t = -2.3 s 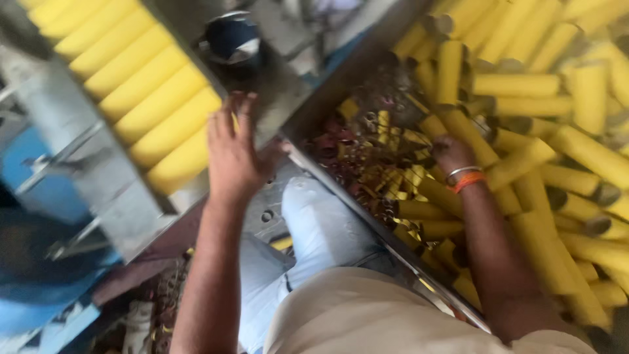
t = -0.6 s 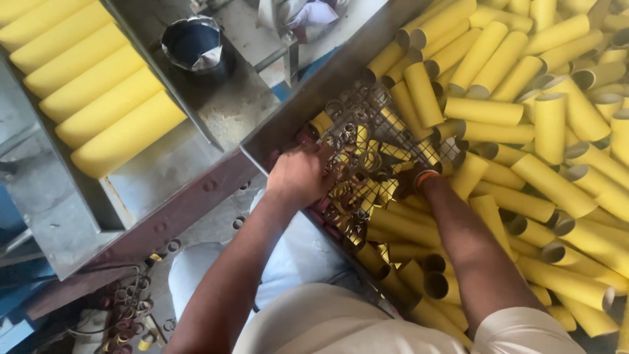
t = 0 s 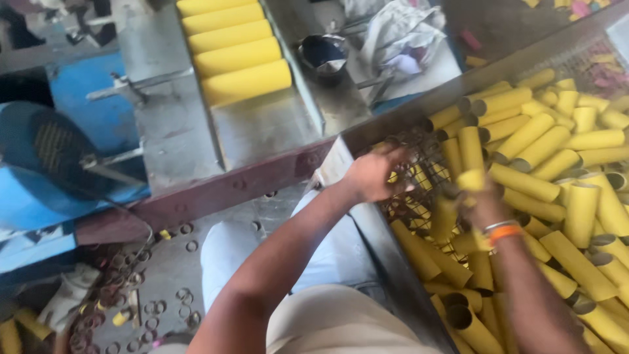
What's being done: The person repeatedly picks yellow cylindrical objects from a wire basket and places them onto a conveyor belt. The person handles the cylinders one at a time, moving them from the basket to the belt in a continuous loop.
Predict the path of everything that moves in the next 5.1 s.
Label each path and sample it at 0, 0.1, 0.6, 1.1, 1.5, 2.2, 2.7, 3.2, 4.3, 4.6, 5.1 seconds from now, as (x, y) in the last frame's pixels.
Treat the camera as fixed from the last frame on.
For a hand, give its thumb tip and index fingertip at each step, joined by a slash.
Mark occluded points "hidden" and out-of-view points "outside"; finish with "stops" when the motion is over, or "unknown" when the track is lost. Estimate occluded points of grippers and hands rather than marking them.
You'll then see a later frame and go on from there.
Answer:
yellow cardboard tube: (445, 216) (444, 179) (260, 114) (253, 77) (253, 77) (253, 77) (253, 77) (253, 77) hidden hidden hidden
yellow cardboard tube: (473, 187) (496, 182) (412, 148) (330, 128) (267, 127) (249, 84) (249, 84) (249, 84) hidden hidden hidden
pair of yellow cardboard tubes: hidden hidden hidden hidden hidden (418, 198) (409, 209) (447, 115) (244, 72) stops
left hand: (411, 190)/(414, 153) (417, 194)/(423, 134) (270, 121)/(275, 87) (330, 157)/(318, 108) (272, 133)/(282, 97) (397, 183)/(395, 157) (410, 185)/(406, 165) (346, 160)/(332, 128) (402, 193)/(399, 151) (396, 193)/(397, 155) (400, 185)/(395, 163)
right hand: (454, 204)/(459, 181) (471, 181)/(477, 173) (426, 125)/(469, 78) (340, 124)/(354, 104) (412, 159)/(416, 150) (390, 200)/(392, 191) (394, 207)/(388, 204) (504, 117)/(502, 99) (415, 229)/(419, 217) (395, 228)/(400, 219) (413, 236)/(416, 228)

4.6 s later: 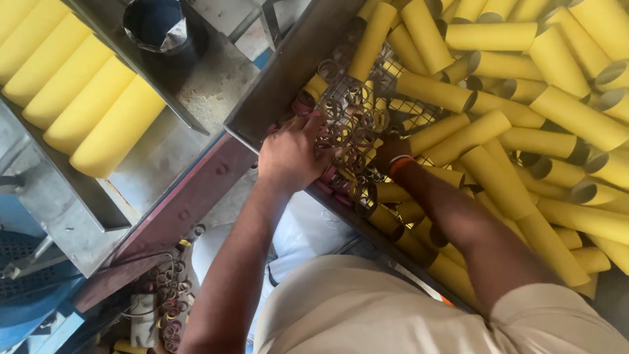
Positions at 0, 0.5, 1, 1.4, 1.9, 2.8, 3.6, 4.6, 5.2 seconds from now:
pair of yellow cardboard tubes: hidden (416, 160) (424, 137) (233, 104) (138, 145) (90, 129) (90, 129) (90, 129) hidden
pair of yellow cardboard tubes: hidden hidden hidden hidden hidden hidden hidden (140, 109) (133, 162)
left hand: (335, 153)/(318, 110) (333, 144)/(320, 120) (341, 144)/(330, 111) (316, 174)/(200, 72) (198, 161)/(114, 96) (343, 159)/(327, 120) (335, 151)/(322, 129) (186, 155)/(53, 86) (206, 158)/(143, 108)
right hand: (379, 164)/(382, 150) (405, 159)/(407, 148) (425, 125)/(421, 113) (332, 58)/(302, 11) (183, 101)/(151, 89) (378, 169)/(385, 151) (365, 175)/(364, 160) (188, 73)/(182, 71) (372, 104)/(369, 96)

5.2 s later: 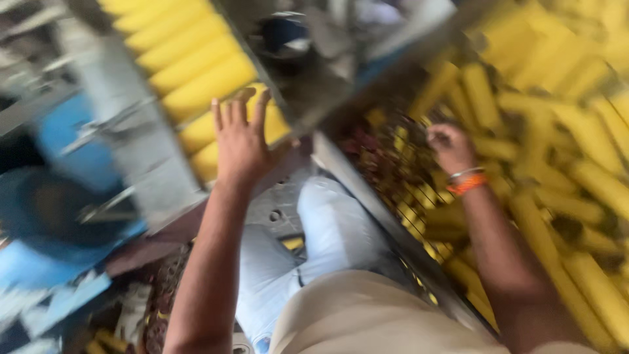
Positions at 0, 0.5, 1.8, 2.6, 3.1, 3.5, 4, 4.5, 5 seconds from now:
pair of yellow cardboard tubes: (234, 133) (198, 87) (198, 87) (198, 87) hidden hidden hidden hidden hidden
pair of yellow cardboard tubes: hidden (442, 196) (423, 191) (243, 115) (221, 120) (194, 87) stops
pair of yellow cardboard tubes: hidden hidden hidden hidden (434, 97) (434, 97) (434, 97) (409, 121) (442, 93)
left hand: (295, 144)/(265, 90) (394, 184)/(393, 150) (392, 184)/(384, 157) (278, 145)/(227, 74) (301, 137)/(285, 94) (390, 167)/(389, 128) (387, 163)/(379, 141) (388, 162)/(378, 144) (384, 165)/(352, 103)
right hand: (428, 138)/(427, 131) (470, 175)/(483, 163) (447, 169)/(447, 159) (266, 83)/(257, 69) (412, 154)/(414, 141) (454, 143)/(475, 130) (447, 82)/(471, 62) (418, 100)/(412, 86) (510, 81)/(516, 50)

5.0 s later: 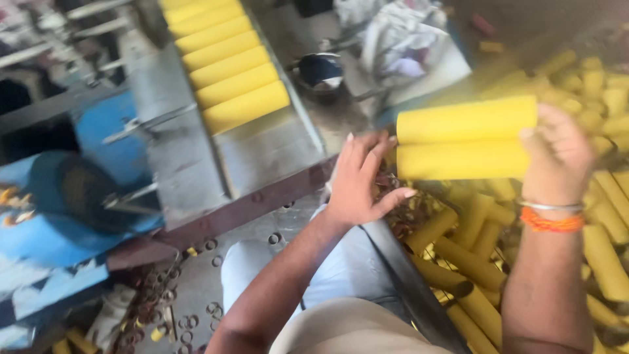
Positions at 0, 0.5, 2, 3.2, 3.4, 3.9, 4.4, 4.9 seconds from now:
pair of yellow cardboard tubes: (466, 140) (262, 141) (253, 120) hidden hidden hidden hidden hidden
pair of yellow cardboard tubes: hidden hidden (456, 200) (251, 142) (241, 123) stops
pair of yellow cardboard tubes: hidden hidden hidden hidden (432, 246) (432, 246) (433, 214) (433, 177)
left hand: (412, 194)/(392, 137) (282, 174)/(254, 111) (414, 204)/(411, 170) (328, 166)/(314, 126) (409, 199)/(408, 168) (400, 194)/(399, 171) (403, 194)/(398, 173) (388, 194)/(377, 153)
right hand: (525, 137)/(531, 113) (307, 112)/(305, 109) (474, 183)/(471, 176) (439, 187)/(438, 183) (430, 215)/(439, 199) (427, 199)/(418, 179) (391, 248)/(380, 243) (475, 158)/(473, 152)

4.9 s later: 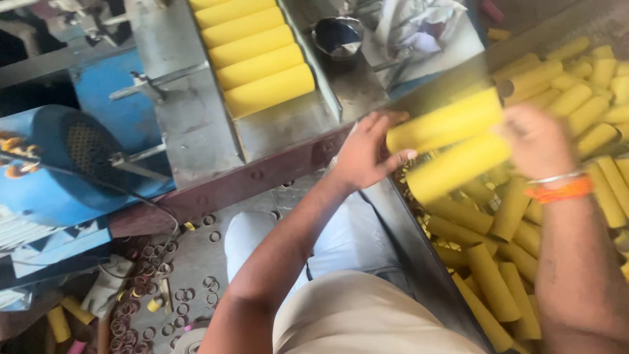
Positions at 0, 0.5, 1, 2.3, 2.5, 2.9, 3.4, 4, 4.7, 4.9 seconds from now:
pair of yellow cardboard tubes: (454, 146) (285, 106) (273, 114) (254, 64) (254, 64) (254, 64) (254, 64) (254, 64) hidden hidden
pair of yellow cardboard tubes: hidden hidden hidden hidden hidden (436, 213) (393, 73) (275, 103) (265, 72) (265, 72)
left hand: (411, 158)/(401, 117) (319, 134)/(289, 59) (331, 140)/(313, 79) (416, 177)/(407, 157) (416, 179)/(412, 158) (424, 173)/(419, 150) (379, 142)/(335, 64) (288, 141)/(271, 78) (419, 173)/(418, 144) (416, 174)/(411, 150)
right hand: (495, 130)/(493, 124) (322, 78)/(320, 65) (459, 151)/(457, 155) (412, 226)/(410, 217) (406, 218)/(407, 212) (442, 225)/(433, 217) (462, 59)/(477, 30) (400, 94)/(404, 86) (420, 192)/(428, 191) (411, 193)/(425, 187)

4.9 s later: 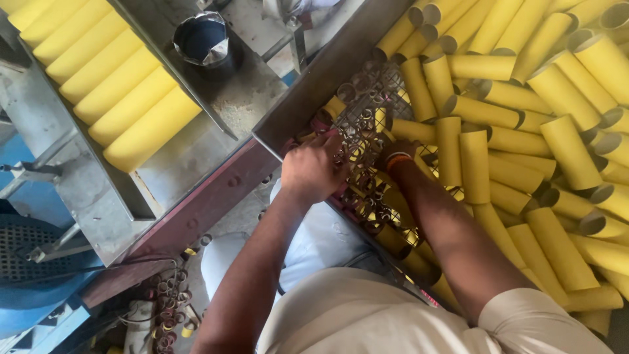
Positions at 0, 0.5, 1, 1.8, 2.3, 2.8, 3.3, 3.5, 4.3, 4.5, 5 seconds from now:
pair of yellow cardboard tubes: (408, 175) (411, 153) (262, 122) (182, 138) (131, 126) (131, 126) (131, 126) (131, 126) (131, 126) (131, 126) hidden
pair of yellow cardboard tubes: hidden hidden hidden hidden (405, 176) (409, 184) (433, 186) (425, 155) (133, 173) (161, 154) (141, 138)
left hand: (347, 164)/(337, 139) (358, 163)/(343, 129) (252, 193)/(198, 170) (220, 161)/(176, 118) (345, 165)/(323, 115) (349, 172)/(338, 146) (359, 169)/(349, 146) (355, 178)/(351, 159) (212, 168)/(161, 140) (211, 165)/(161, 124) (290, 156)/(274, 123)
right hand: (376, 164)/(389, 151) (434, 134)/(429, 119) (336, 82)/(333, 65) (326, 96)/(321, 81) (405, 167)/(404, 153) (406, 163)/(392, 150) (452, 181)/(441, 170) (463, 142)/(458, 138) (173, 116)/(160, 101) (201, 114)/(190, 100) (407, 160)/(412, 150)

